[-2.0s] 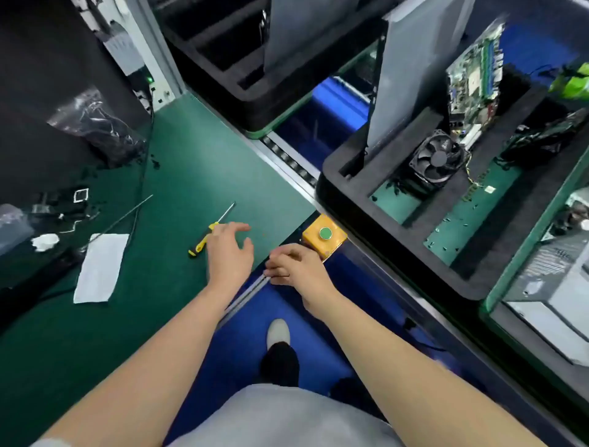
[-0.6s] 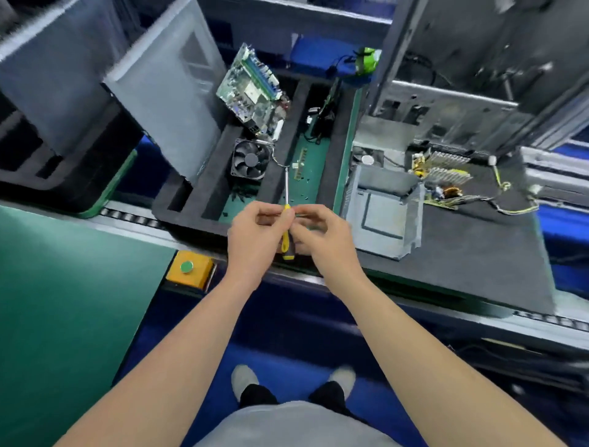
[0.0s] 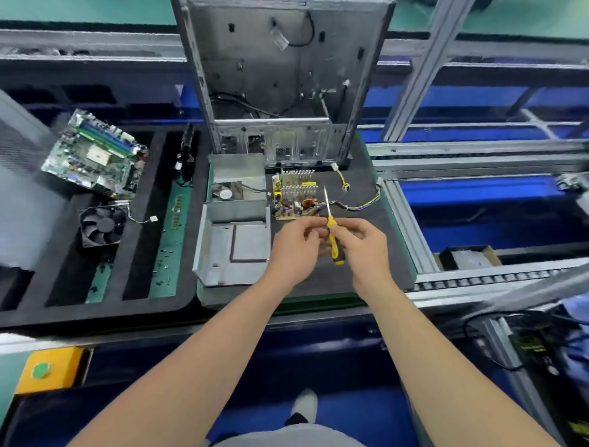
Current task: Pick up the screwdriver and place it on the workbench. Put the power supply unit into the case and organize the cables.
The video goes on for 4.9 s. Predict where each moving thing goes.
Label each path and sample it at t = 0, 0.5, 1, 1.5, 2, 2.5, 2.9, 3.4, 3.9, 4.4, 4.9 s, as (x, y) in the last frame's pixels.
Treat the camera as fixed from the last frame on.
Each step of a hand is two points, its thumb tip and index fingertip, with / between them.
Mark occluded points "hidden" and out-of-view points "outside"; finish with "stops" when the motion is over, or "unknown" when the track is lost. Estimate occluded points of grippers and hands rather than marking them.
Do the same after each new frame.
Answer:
yellow and black screwdriver: (332, 230) (346, 255) stops
power supply circuit board with cables: (296, 194) (296, 194) (296, 194) (296, 194) (296, 194) (290, 191) (296, 189) (319, 183) (315, 177) (312, 152) (312, 152)
vented metal power supply tray: (236, 246) (236, 246) (236, 246) (236, 246) (236, 246) (236, 246) (236, 246) (236, 246) (236, 246) (268, 247) (277, 243)
left hand: (309, 234)/(325, 223) (326, 254)/(348, 244) (327, 253)/(342, 244) (313, 220)/(332, 210) (213, 190)/(231, 179) (210, 198)/(223, 196) (211, 198)/(229, 199) (217, 202)/(229, 197) (218, 201)/(224, 194) (217, 202)/(211, 197) (236, 196)/(234, 187)
right hand: (331, 225)/(334, 223) (346, 247)/(351, 245) (343, 249)/(348, 246) (340, 227)/(341, 219) (292, 194)/(290, 187) (299, 199)/(290, 161) (296, 196)/(290, 166) (324, 193)/(312, 165) (320, 187)/(309, 162) (282, 208)/(275, 204) (297, 188)/(297, 188)

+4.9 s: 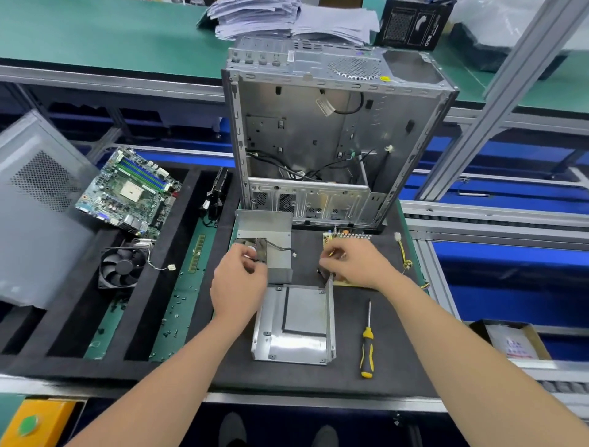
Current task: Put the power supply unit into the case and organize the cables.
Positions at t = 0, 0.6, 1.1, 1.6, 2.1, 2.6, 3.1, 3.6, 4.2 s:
power supply circuit board with cables: (348, 253) (348, 253) (348, 253) (348, 253) (348, 253) (348, 253) (360, 257) (365, 255) (372, 257)
vented metal power supply tray: (294, 323) (288, 325) (316, 325) (319, 331) (305, 332) (301, 330) (300, 340) stops
left hand: (256, 266)/(256, 257) (251, 289)/(246, 276) (276, 307)/(270, 305) (286, 325)/(265, 335) (296, 291)/(296, 276) (285, 284)/(288, 286) (349, 248)/(353, 230) (358, 263)/(358, 231) (364, 256)/(355, 225)
right hand: (323, 262)/(324, 261) (318, 268)/(326, 278) (327, 272)/(324, 264) (319, 295)/(318, 277) (300, 287)/(294, 281) (319, 262)/(324, 268) (397, 267)/(392, 288) (389, 269)/(409, 278) (385, 252)/(393, 252)

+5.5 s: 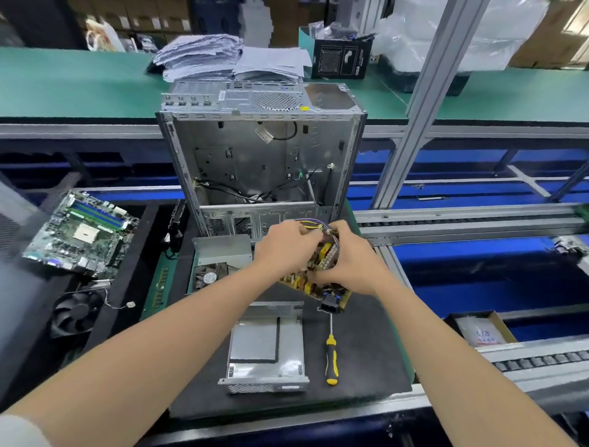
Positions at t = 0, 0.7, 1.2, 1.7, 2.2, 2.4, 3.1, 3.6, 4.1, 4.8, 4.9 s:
power supply circuit board with cables: (316, 272) (263, 312) (259, 337) (267, 332) (282, 335) (280, 337) (275, 342) (277, 344) (279, 346) (274, 347) (273, 348)
left hand: (318, 236)/(310, 252) (256, 330)/(264, 270) (262, 351)/(271, 290) (273, 342)/(279, 286) (286, 348)/(280, 301) (280, 351)/(276, 308) (268, 356)/(276, 305) (293, 344)/(282, 301) (283, 351)/(285, 296) (264, 338)/(279, 299) (249, 332)/(272, 298)
right hand: (306, 279)/(323, 234) (270, 324)/(273, 265) (273, 354)/(269, 283) (278, 348)/(276, 281) (292, 353)/(286, 286) (290, 358)/(282, 290) (281, 364)/(280, 291) (322, 389)/(309, 352) (329, 380)/(319, 365) (305, 329)/(302, 334) (292, 317)/(295, 323)

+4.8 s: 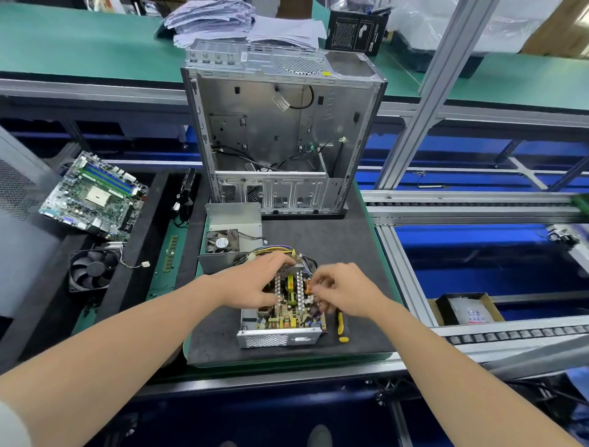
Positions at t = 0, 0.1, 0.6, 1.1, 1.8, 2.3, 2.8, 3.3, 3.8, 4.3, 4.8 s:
power supply circuit board with cables: (289, 300) (289, 302) (280, 301) (273, 302) (270, 301) (268, 302) (275, 300) (278, 303) stops
left hand: (277, 296)/(291, 262) (263, 290)/(285, 261) (241, 264)/(279, 260) (247, 262)/(272, 262) (245, 268)/(266, 263) (246, 266)/(266, 263) (244, 247)/(273, 250) (280, 253)/(295, 234) (291, 272)/(298, 257) (288, 266)/(306, 256) (291, 265)/(303, 255)
right hand: (316, 289)/(313, 293) (304, 277)/(307, 284) (298, 293)/(296, 266) (290, 292)/(288, 280) (287, 289)/(283, 280) (286, 289)/(285, 283) (283, 254)/(296, 249) (312, 245)/(317, 246) (302, 243)/(303, 246) (302, 257)/(291, 249) (308, 271)/(307, 269)

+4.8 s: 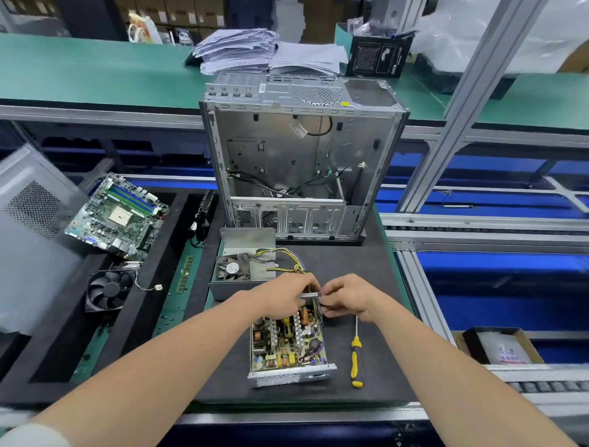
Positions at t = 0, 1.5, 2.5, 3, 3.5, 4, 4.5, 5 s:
metal power supply cover with fan: (244, 263) (246, 256) (258, 264) (271, 275) (276, 271) (276, 267) stops
left hand: (304, 297)/(316, 286) (262, 278)/(260, 280) (257, 289)/(251, 290) (248, 296)/(245, 292) (248, 282)/(253, 274) (241, 269)/(256, 265) (247, 256)/(239, 213) (282, 271)/(288, 269)
right hand: (321, 303)/(321, 302) (309, 293)/(303, 292) (303, 272)/(301, 267) (301, 276)/(294, 268) (302, 270)/(295, 264) (302, 268)/(294, 264) (293, 273)/(291, 267) (309, 282)/(303, 272)

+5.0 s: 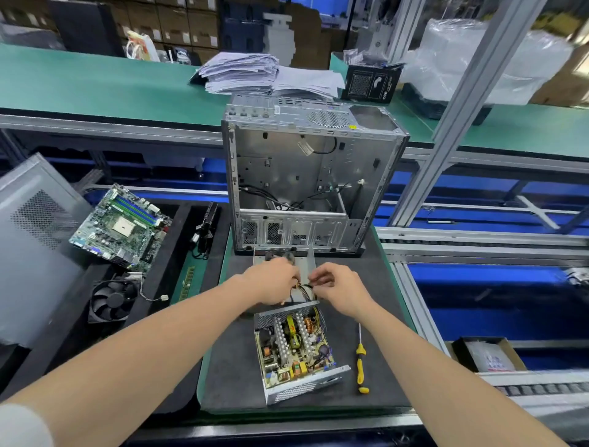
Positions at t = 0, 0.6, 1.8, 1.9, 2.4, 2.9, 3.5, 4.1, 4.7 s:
vented metal power supply tray: (296, 356) (296, 358) (307, 348) stops
left hand: (291, 280)/(295, 278) (268, 307)/(283, 296) (261, 303)/(267, 294) (271, 297)/(276, 291) (270, 301)/(272, 297) (269, 302)/(272, 303) (266, 306)/(264, 306) (275, 284)/(277, 281) (268, 272)/(277, 270)
right hand: (317, 290)/(312, 281) (299, 301)/(308, 304) (308, 276)/(300, 282) (312, 284)/(303, 289) (305, 304)/(292, 302) (286, 305)/(287, 304) (279, 303)/(276, 302) (312, 281)/(304, 279) (339, 275)/(330, 277)

